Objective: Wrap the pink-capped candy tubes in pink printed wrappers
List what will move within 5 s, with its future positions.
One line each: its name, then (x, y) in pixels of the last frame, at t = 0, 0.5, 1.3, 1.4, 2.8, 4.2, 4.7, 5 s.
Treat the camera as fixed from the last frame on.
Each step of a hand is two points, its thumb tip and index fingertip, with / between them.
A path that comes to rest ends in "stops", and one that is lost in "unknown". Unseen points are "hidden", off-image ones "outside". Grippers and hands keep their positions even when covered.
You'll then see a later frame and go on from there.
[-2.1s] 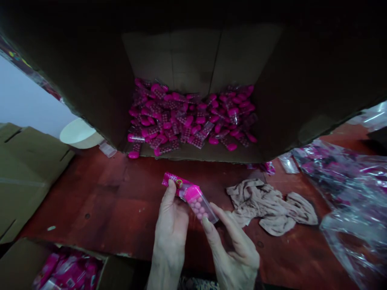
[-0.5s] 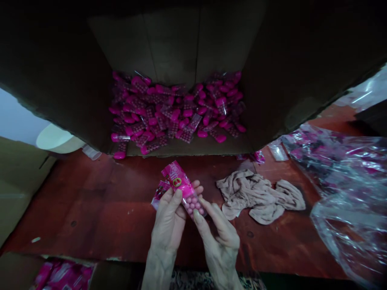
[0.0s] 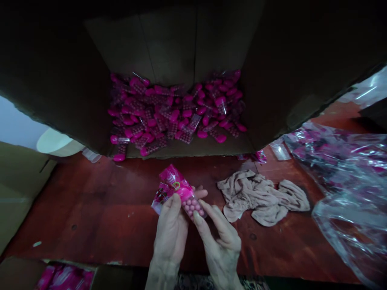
pink-capped candy tube: (191, 204) (191, 205) (186, 210) (187, 209) (181, 212) (74, 246) hidden hidden
pink printed wrapper: (175, 182) (177, 182) (176, 190) (177, 188) (171, 191) (59, 246) hidden hidden
left hand: (177, 190)/(190, 187) (179, 189)/(192, 187) (180, 197)/(196, 195) (174, 196)/(193, 192) (167, 197)/(187, 197) (99, 228)/(109, 222) (218, 222)/(220, 207) (246, 213)/(256, 200)
right hand: (198, 217)/(198, 203) (196, 216)/(196, 202) (194, 222)/(192, 208) (193, 220)/(191, 207) (186, 221)/(186, 208) (222, 198)/(226, 187) (251, 205)/(246, 191) (253, 200)/(246, 193)

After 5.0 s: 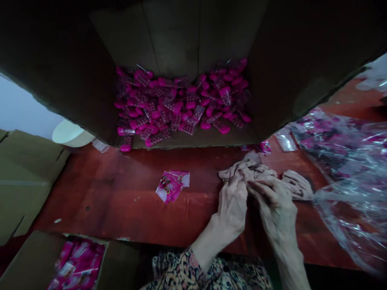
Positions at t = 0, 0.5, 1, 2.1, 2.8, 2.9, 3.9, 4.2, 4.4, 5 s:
pink printed wrapper: hidden hidden (195, 186) (195, 193) (209, 185) (210, 186) (179, 180) (164, 177) (158, 177) (158, 179)
left hand: (246, 199)/(256, 188) (173, 188)/(171, 177) (172, 186)/(166, 175) (194, 189)/(193, 188) (192, 188)/(192, 180) (191, 184)/(191, 180) (179, 178)/(178, 178) (162, 170)/(160, 172) (155, 169)/(155, 173) (152, 172)/(151, 176)
right hand: (253, 188)/(247, 182) (198, 175)/(194, 168) (205, 186)/(202, 183) (199, 195)/(203, 190) (218, 185)/(218, 189) (216, 185)/(216, 189) unknown

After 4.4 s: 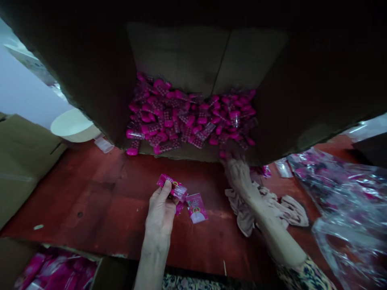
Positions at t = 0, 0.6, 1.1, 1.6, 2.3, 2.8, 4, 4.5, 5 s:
pink-capped candy tube: (229, 155) (223, 158) (213, 184) (201, 204) (208, 205) (211, 205) (208, 208) (205, 208) (204, 210)
pink printed wrapper: (172, 188) (170, 189) (168, 186) (181, 187) (195, 185) (199, 185) (196, 187) (197, 188) (196, 192)
left hand: (171, 179)/(168, 183) (164, 181)/(164, 185) (164, 179)/(166, 181) (180, 181)/(181, 182) (206, 195)/(200, 186) (207, 196)/(207, 189) (206, 198)/(208, 196) (205, 199)/(207, 199) (205, 204)/(204, 208)
right hand: (223, 157)/(221, 149) (224, 166)/(214, 154) (209, 187)/(213, 177) (199, 204)/(201, 194) (203, 208)/(209, 196) (205, 209)/(212, 196) (210, 215)/(218, 197) (208, 214)/(213, 196) (205, 215)/(211, 197)

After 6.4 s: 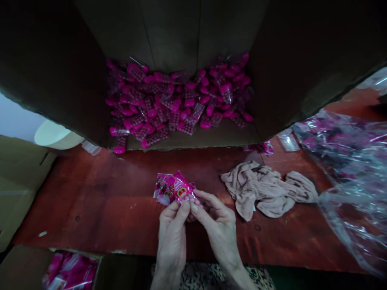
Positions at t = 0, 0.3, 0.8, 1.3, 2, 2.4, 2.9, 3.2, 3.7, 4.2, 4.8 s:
pink-capped candy tube: (189, 201) (182, 207) (182, 209) (182, 215) (123, 232) hidden hidden hidden hidden hidden hidden
pink printed wrapper: (181, 188) (175, 191) (176, 197) (177, 202) (110, 225) hidden hidden hidden hidden hidden hidden
pink printed wrapper: hidden (191, 193) (191, 193) (191, 193) (191, 193) (191, 193) (190, 194) (193, 192) (181, 198) (168, 195) (162, 185)
left hand: (189, 200)/(192, 199) (171, 192)/(177, 195) (178, 202)/(181, 202) (179, 210)/(182, 212) (111, 240)/(116, 229) unknown
right hand: (192, 204)/(191, 193) (182, 219)/(185, 195) (181, 222)/(186, 202) (179, 229)/(187, 214) (220, 206)/(228, 180) (250, 187)/(248, 185) (202, 202)/(202, 192) (201, 201)/(197, 196) (191, 206)/(187, 211) (220, 144)/(214, 146) (210, 130)/(211, 124)

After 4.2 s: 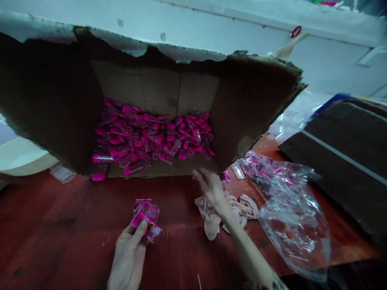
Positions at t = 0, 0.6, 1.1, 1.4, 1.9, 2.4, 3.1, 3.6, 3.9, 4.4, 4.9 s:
pink-capped candy tube: hidden (193, 157) (191, 181) (163, 225) (160, 228) (168, 229) (175, 233) (178, 236) (179, 236) (174, 229) (169, 240)
pink printed wrapper: (146, 225) (141, 213) (138, 214) (138, 213) (148, 209) (155, 211) (164, 211) (169, 213) (170, 214) (164, 212) (158, 218)
left hand: (148, 220)/(145, 216) (131, 205)/(129, 209) (125, 208)/(124, 212) (128, 208)/(130, 210) (142, 208)/(143, 207) (167, 220)/(162, 210) (175, 222)/(175, 214) (177, 224)/(180, 217) (180, 226)/(185, 216) (173, 220)/(180, 215) (164, 224)/(171, 222)
right hand: (193, 173)/(189, 175) (186, 161)/(187, 156) (185, 179)/(187, 173) (157, 234)/(159, 210) (157, 240)/(155, 222) (165, 241)/(162, 236) (175, 250)/(171, 227) (178, 261)/(177, 230) (175, 252)/(171, 230) (176, 246)/(174, 226) (181, 229)/(177, 216)

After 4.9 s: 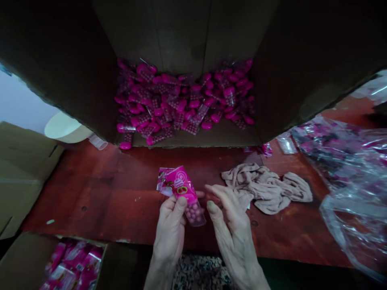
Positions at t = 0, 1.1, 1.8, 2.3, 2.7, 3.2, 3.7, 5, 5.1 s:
pink-capped candy tube: (193, 209) (185, 201) (194, 204) (192, 205) (36, 285) hidden hidden hidden hidden
pink printed wrapper: (181, 185) (175, 179) (188, 187) (183, 189) outside hidden hidden hidden hidden
pink printed wrapper: (167, 184) (167, 184) (167, 184) (167, 184) (167, 184) (167, 184) (168, 185) (180, 187) (180, 187)
left hand: (187, 194)/(195, 192) (181, 188)/(185, 187) (194, 200)/(198, 200) (191, 201)/(194, 200) (64, 272)/(64, 256) (164, 194)/(165, 186) (169, 194)/(164, 183) (178, 183)/(175, 179) (179, 183)/(176, 180)
right hand: (207, 201)/(202, 188) (191, 207)/(185, 211) (195, 202)/(190, 204) (187, 206)/(187, 213) (247, 189)/(249, 180) (223, 177)/(229, 169) (181, 176)/(179, 175) (183, 191)/(180, 200) (185, 192)/(180, 201)

